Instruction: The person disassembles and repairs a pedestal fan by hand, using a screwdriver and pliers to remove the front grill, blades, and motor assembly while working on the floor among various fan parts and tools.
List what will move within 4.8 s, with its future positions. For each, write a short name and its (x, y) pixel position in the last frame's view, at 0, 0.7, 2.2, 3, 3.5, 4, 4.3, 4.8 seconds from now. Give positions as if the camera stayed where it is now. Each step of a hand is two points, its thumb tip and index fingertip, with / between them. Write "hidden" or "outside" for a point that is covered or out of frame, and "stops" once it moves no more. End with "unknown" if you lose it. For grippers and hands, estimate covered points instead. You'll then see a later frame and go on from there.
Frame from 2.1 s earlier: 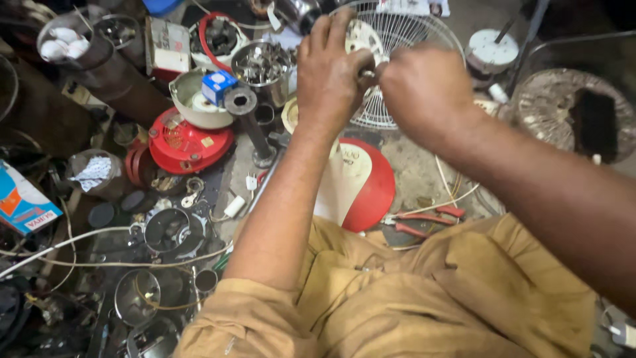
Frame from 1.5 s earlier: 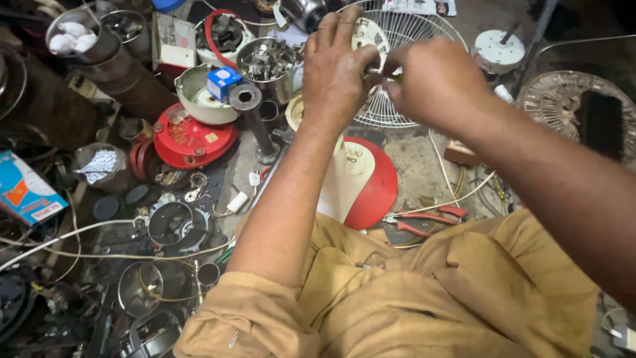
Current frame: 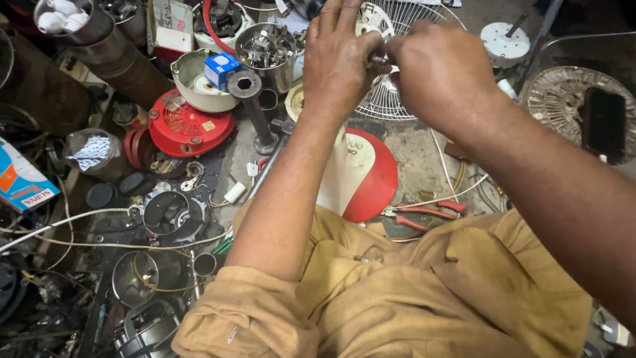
fan with white motor housing and red base: (372, 38) (373, 36) (376, 41) (369, 38) (370, 43) (395, 49) (396, 52) (400, 46)
yellow-handled screwdriver: (386, 61) (385, 59) (386, 67) (410, 66) (531, 126) (438, 133) (425, 141) (435, 121)
left hand: (388, 69)/(374, 50) (389, 69)/(373, 51) (383, 73)/(366, 35) (381, 73)/(365, 46) (388, 64)/(370, 46) (407, 70)/(395, 57) (407, 75)/(397, 59) (418, 74)/outside
right hand: (409, 70)/(401, 57) (404, 70)/(412, 65) (400, 75)/(407, 67) (419, 78)/(424, 65) (530, 136)/(531, 134) (440, 152)/(433, 145) (438, 149)/(438, 140) (433, 128)/(440, 116)

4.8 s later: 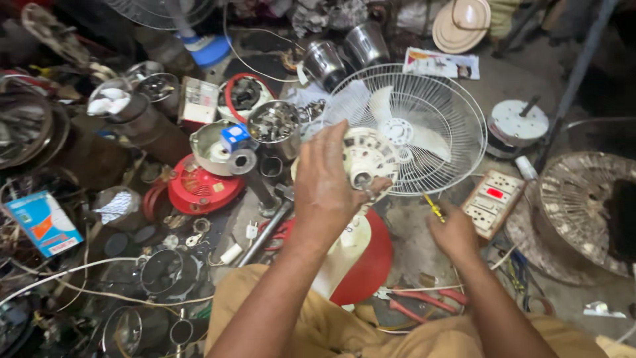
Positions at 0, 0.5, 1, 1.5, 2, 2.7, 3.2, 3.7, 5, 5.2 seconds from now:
yellow-handled screwdriver: (434, 208) (407, 187) (396, 186) (384, 174) (394, 162) (374, 158) (373, 160) hidden (382, 164) (379, 167)
left hand: (386, 185)/(341, 121) (386, 184)/(343, 126) (384, 183)/(338, 126) (380, 184)/(343, 126) (374, 185)/(367, 153) (379, 183)/(352, 143) (372, 186)/(351, 147) (372, 182)/(361, 155) (377, 189)/(355, 146) (376, 188)/(355, 147)
right hand: (431, 215)/(440, 203) (411, 198)/(415, 177) (400, 196)/(405, 177) (393, 197)/(395, 180) (398, 179)/(405, 169) (392, 175)/(393, 170) (381, 174)/(395, 165) (382, 178)/(400, 160) (392, 176)/(400, 160) (386, 180)/(382, 164)

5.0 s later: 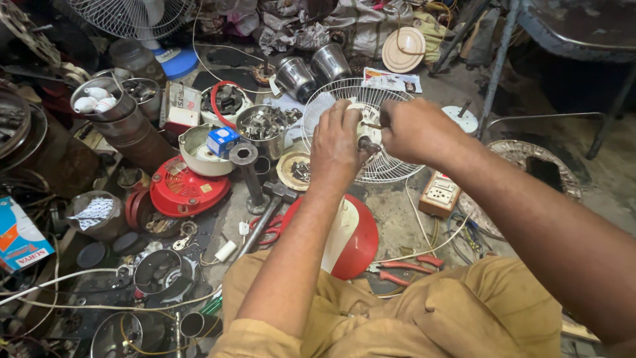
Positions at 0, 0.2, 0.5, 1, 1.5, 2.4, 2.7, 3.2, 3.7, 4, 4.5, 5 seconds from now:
fan with white motor housing and red base: (365, 129) (366, 129) (366, 129) (364, 127) (362, 129) (365, 130) (366, 132) (365, 131) (363, 135) (357, 140) stops
left hand: (370, 150)/(357, 112) (370, 150)/(356, 113) (372, 149)/(356, 112) (369, 149)/(359, 115) (366, 149)/(349, 97) (371, 149)/(359, 101) (370, 151)/(358, 101) (370, 151)/(357, 101) (365, 134)/(348, 95) (362, 113)/(345, 114) (364, 113)/(346, 112) (368, 113)/(347, 114)
right hand: (387, 133)/(389, 123) (384, 135)/(377, 126) (383, 137)/(376, 127) (378, 137)/(385, 124) (378, 134)/(383, 127) (378, 134)/(383, 124) (384, 136)/(381, 129) (390, 141)/(381, 134) (391, 133)/(391, 129) (383, 133)/(383, 127) (386, 130)/(385, 126) (387, 135)/(392, 131)

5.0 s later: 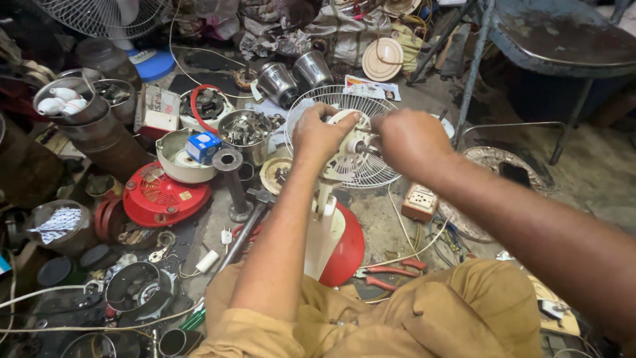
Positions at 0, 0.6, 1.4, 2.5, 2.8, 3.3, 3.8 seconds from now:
fan with white motor housing and red base: (346, 144) (355, 146) (359, 145) (359, 143) (359, 143) (346, 144) (345, 144)
yellow-handled screwdriver: (371, 131) (374, 132) (387, 139) (396, 132) (411, 120) (435, 205) (374, 249)
left hand: (357, 118)/(335, 117) (366, 117)/(342, 116) (372, 121)/(346, 119) (370, 117)/(346, 116) (370, 116)/(345, 116) (354, 115)/(331, 113) (349, 113)/(333, 114)
right hand: (378, 140)/(382, 135) (396, 143)/(389, 136) (392, 138)/(388, 144) (401, 140)/(401, 123) (394, 128)/(396, 116) (422, 213)/(424, 207) (375, 268)/(380, 261)

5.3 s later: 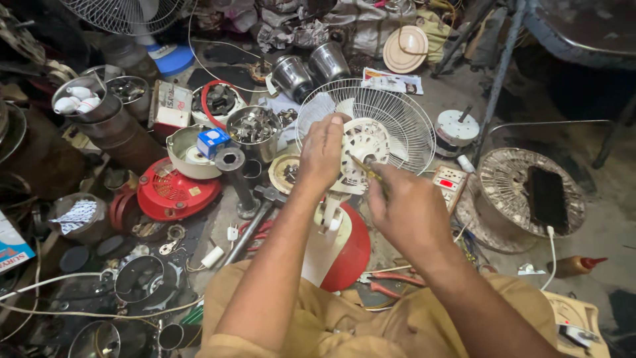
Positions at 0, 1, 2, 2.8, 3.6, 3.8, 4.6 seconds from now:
yellow-handled screwdriver: (371, 173) (365, 152) (365, 161) (358, 153) (379, 156) stops
left hand: (334, 120)/(346, 121) (344, 120)/(349, 115) (334, 118)/(355, 120) (341, 117)/(356, 118) (367, 140)/(349, 110) (365, 141)/(347, 113) (369, 157)/(347, 111)
right hand: (373, 181)/(374, 164) (384, 175)/(374, 160) (362, 171)/(377, 169) (381, 174)/(376, 166) (389, 162)/(391, 150) (393, 180)/(388, 161) (393, 166)/(393, 156)

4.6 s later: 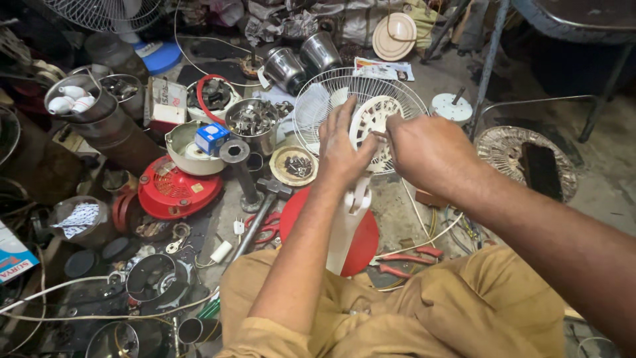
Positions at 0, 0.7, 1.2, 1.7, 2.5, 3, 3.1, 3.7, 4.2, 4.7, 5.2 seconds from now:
yellow-handled screwdriver: (384, 135) (386, 132) (392, 135) (391, 135) (397, 133) (393, 136) (396, 136) (406, 165) (389, 163) (384, 157) (389, 155)
left hand: (374, 138)/(350, 95) (375, 139)/(350, 94) (373, 139)/(348, 95) (369, 139)/(349, 107) (364, 137)/(345, 103) (365, 137)/(353, 101) (365, 136)/(357, 103) (362, 136)/(362, 122) (354, 126)/(342, 118) (357, 129)/(348, 117) (360, 129)/(347, 115)
right hand: (399, 143)/(398, 134) (392, 140)/(397, 130) (401, 126)/(404, 107) (400, 141)/(404, 124) (404, 141)/(408, 120) (398, 147)/(402, 125) (397, 149)/(403, 127) (414, 171)/(414, 157) (397, 168)/(396, 158) (393, 178)/(394, 166) (399, 156)/(396, 143)

